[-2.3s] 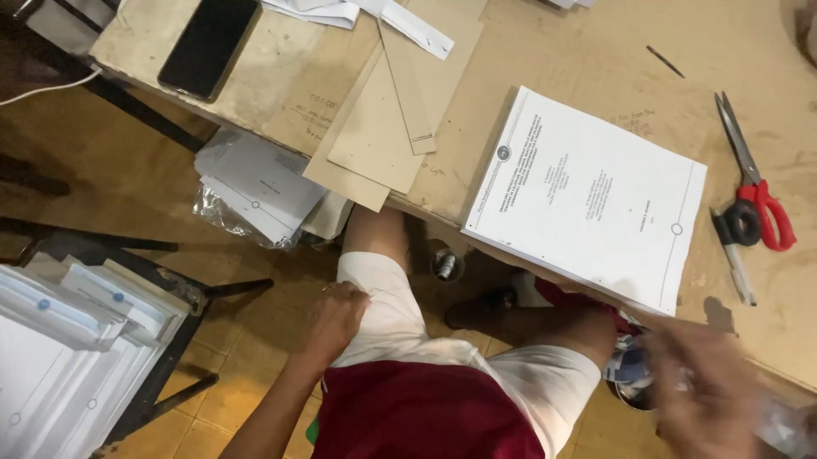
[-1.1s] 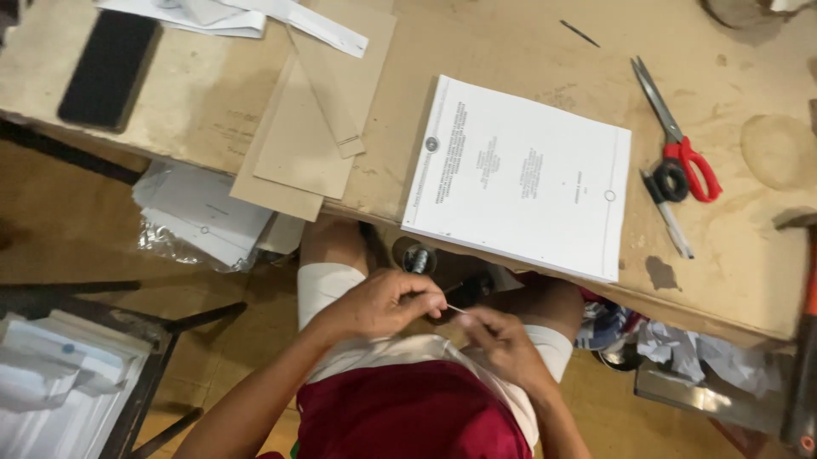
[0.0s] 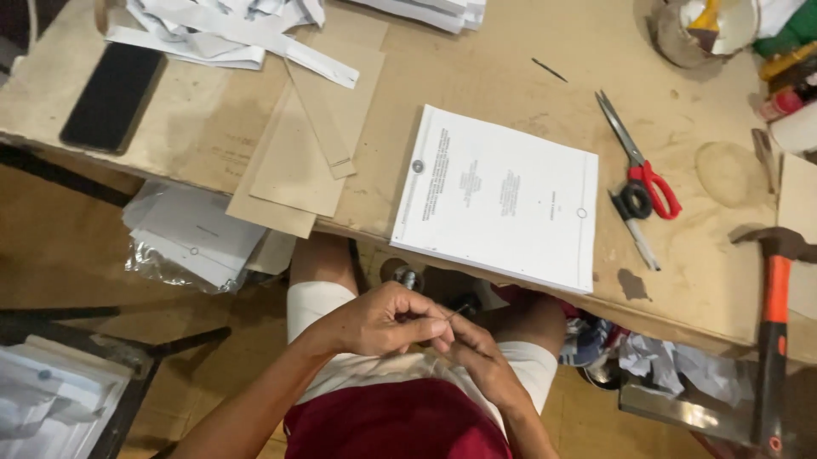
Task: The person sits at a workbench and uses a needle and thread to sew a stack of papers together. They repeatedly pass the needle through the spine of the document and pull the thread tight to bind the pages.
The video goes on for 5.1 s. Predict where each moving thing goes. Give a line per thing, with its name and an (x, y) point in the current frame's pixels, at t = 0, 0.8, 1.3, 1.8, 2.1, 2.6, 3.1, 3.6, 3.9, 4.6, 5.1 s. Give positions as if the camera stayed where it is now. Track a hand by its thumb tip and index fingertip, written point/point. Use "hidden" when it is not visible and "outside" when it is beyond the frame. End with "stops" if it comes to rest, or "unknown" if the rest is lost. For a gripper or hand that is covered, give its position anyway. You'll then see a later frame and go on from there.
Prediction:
sewing needle: hidden (437, 296) (440, 290) (444, 294) (457, 296) (460, 297) (459, 297) (460, 298) (459, 297) hidden hidden
white thread: hidden hidden hidden hidden (478, 299) (466, 298) (463, 298) (463, 299) (461, 298) (469, 304) (488, 320)
left hand: (443, 328)/(450, 348) (424, 313)/(439, 301) (436, 304)/(445, 295) (445, 310)/(450, 300) (458, 316)/(461, 308) (460, 319)/(467, 310) (458, 319)/(465, 311) (458, 319)/(464, 310) (457, 319)/(466, 309) (455, 317)/(465, 310) (448, 319)/(468, 312)

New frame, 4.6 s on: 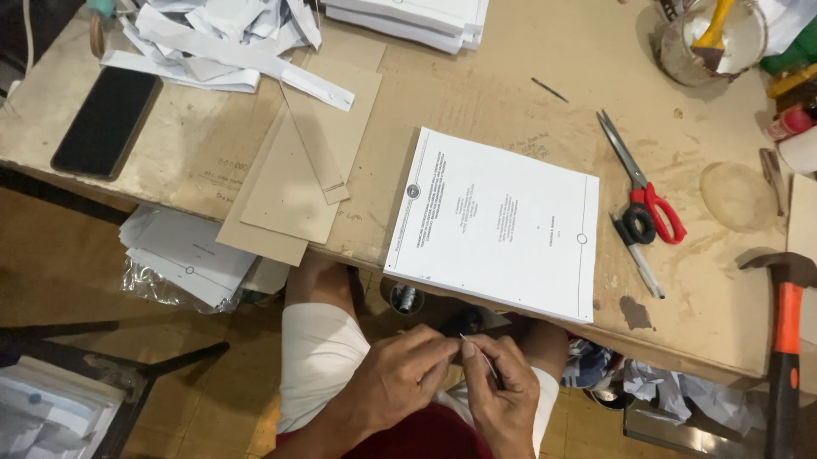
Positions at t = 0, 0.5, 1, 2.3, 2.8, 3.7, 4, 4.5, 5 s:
white thread: (465, 338) (484, 356) (481, 357) hidden hidden (461, 286) (461, 286) (460, 287) hidden
left hand: (450, 352)/(460, 345) (443, 353)/(463, 348) (456, 364)/(467, 351) (451, 360)/(463, 355) (462, 355)/(469, 341) (448, 289)/(443, 273) (450, 285)/(442, 274) stops
right hand: (466, 350)/(462, 340) (519, 359)/(511, 359) (505, 365)/(502, 347) (517, 371)/(509, 366) (500, 356)/(491, 349) (492, 273)/(488, 267) (484, 267)/(482, 262) (482, 277)/(478, 272) (479, 266)/(475, 254)

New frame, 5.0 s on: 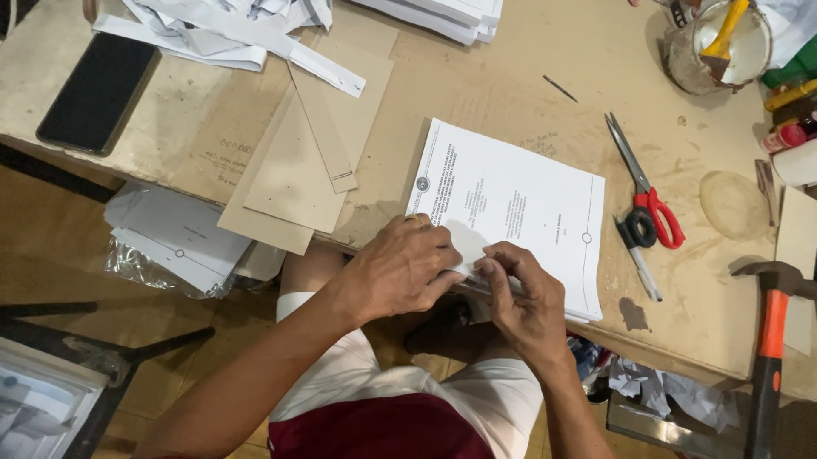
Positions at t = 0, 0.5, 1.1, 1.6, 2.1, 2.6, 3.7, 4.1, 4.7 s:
stack of printed white pages: (504, 221) (504, 220) (504, 223) (507, 223) (505, 223) (505, 220) (502, 231) (504, 232) (505, 239)
white thread: hidden hidden (470, 282) (469, 284) (468, 286) hidden hidden hidden (449, 323)
left hand: (458, 279)/(446, 266) (458, 277)/(445, 269) (461, 276)/(443, 271) (460, 278)/(443, 270) (451, 285)/(445, 266) (453, 283)/(455, 268) (441, 311)/(442, 298) (445, 302)/(454, 299) (410, 370)/(411, 371)
right hand: (490, 264)/(487, 252) (497, 264)/(494, 254) (503, 276)/(503, 272) (496, 271)/(494, 271) (488, 278)/(484, 285) (490, 273)/(482, 264) (519, 263)/(517, 239) (526, 262)/(518, 240) (432, 375)/(422, 347)

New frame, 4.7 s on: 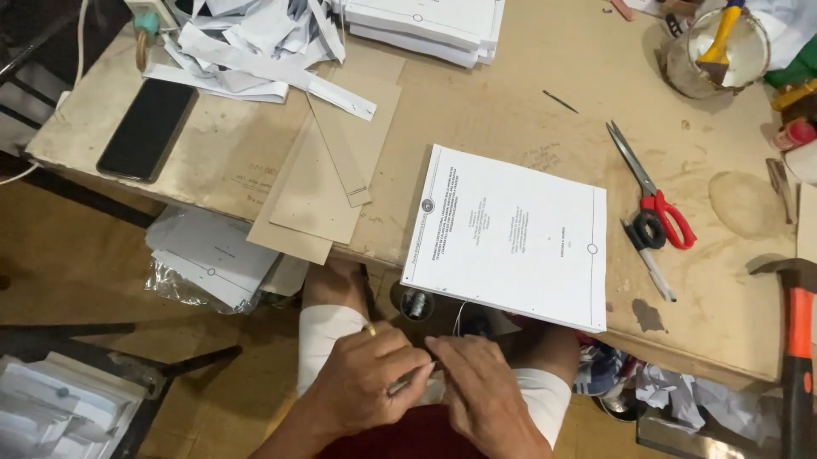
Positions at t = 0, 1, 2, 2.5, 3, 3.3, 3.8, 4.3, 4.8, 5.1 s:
stack of printed white pages: (508, 237) (519, 234) (517, 235) (522, 235) (526, 244) (550, 241) (543, 238) (541, 238) (540, 244) (541, 246)
sewing needle: hidden (629, 332) hidden hidden hidden hidden (486, 325) (483, 323) (482, 330) (480, 332)
white thread: (458, 319) (522, 331) (516, 344) (505, 355) (498, 363) (503, 330) (531, 335) (529, 332) (527, 345) (527, 348)
left hand: (423, 364)/(424, 364) (414, 296)/(419, 265) (412, 266)/(416, 273) (417, 279)/(426, 277) (420, 285)/(433, 278) (491, 308)/(482, 288) (486, 311)/(479, 287) (484, 311)/(477, 287) (485, 327)/(485, 305) (468, 329)/(486, 290)
right hand: (445, 369)/(434, 341) (612, 350)/(598, 338) (610, 379)/(592, 368) unknown

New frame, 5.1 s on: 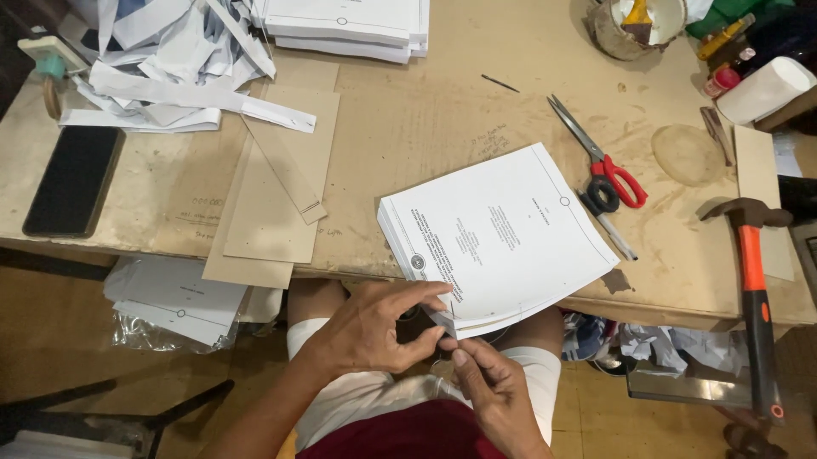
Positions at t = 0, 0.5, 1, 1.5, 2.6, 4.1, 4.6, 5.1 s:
white thread: (500, 335) hidden hidden hidden hidden (481, 351) (483, 352) hidden
narrow cardboard spine strip: hidden hidden (500, 321) (504, 323) (535, 310) (532, 317) (537, 318) (538, 312)
left hand: (437, 330)/(449, 288) (449, 332)/(448, 290) (452, 328)/(445, 299) (433, 315)/(449, 326) (456, 323)/(437, 343) (444, 323)/(442, 326) (438, 320)/(448, 317) (448, 326)/(450, 320)
right hand: (456, 355)/(436, 346) (457, 355)/(438, 340) (453, 358)/(434, 346) (450, 368)/(433, 358) (448, 375)/(433, 367) stops

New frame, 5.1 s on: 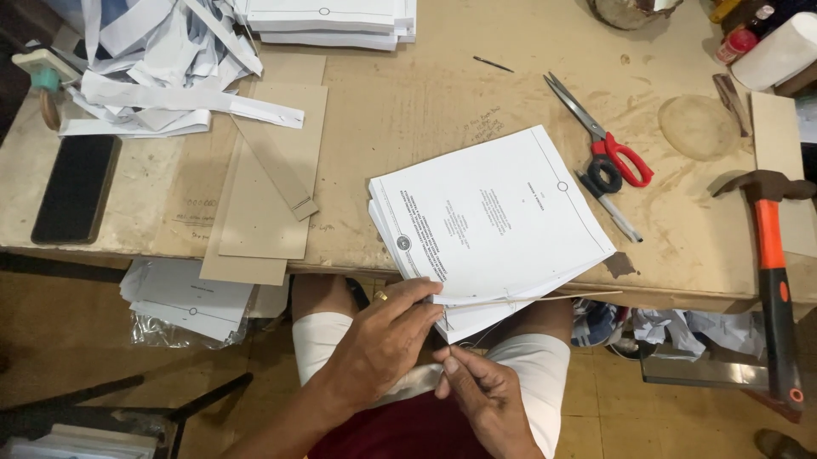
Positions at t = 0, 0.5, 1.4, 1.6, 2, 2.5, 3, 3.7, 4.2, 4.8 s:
stack of printed white pages: (485, 226) (487, 228) (486, 225) (486, 225) (487, 224) (488, 224) (486, 228) (457, 202) (465, 204) (472, 202)
narrow cardboard spine strip: (529, 300) (530, 301) (524, 300) (524, 300) (524, 300) (530, 306) (528, 311) (467, 285) (496, 287) (494, 288)
left hand: (438, 316)/(440, 310) (424, 318)/(439, 309) (430, 301)/(421, 310) (430, 301)/(425, 304) (433, 305)/(424, 307) (431, 317)/(428, 326) (449, 331)/(437, 337) (369, 261)/(359, 291) (475, 289)/(480, 264) (471, 278)/(463, 258)
right hand: (449, 365)/(431, 357) (451, 360)/(432, 357) (450, 350)/(433, 348) (450, 351)/(433, 347) (449, 350)/(432, 345) (449, 342)/(432, 344) (451, 351)/(449, 345) (505, 321)/(510, 315) (544, 291)/(534, 297) (547, 289)/(535, 290)

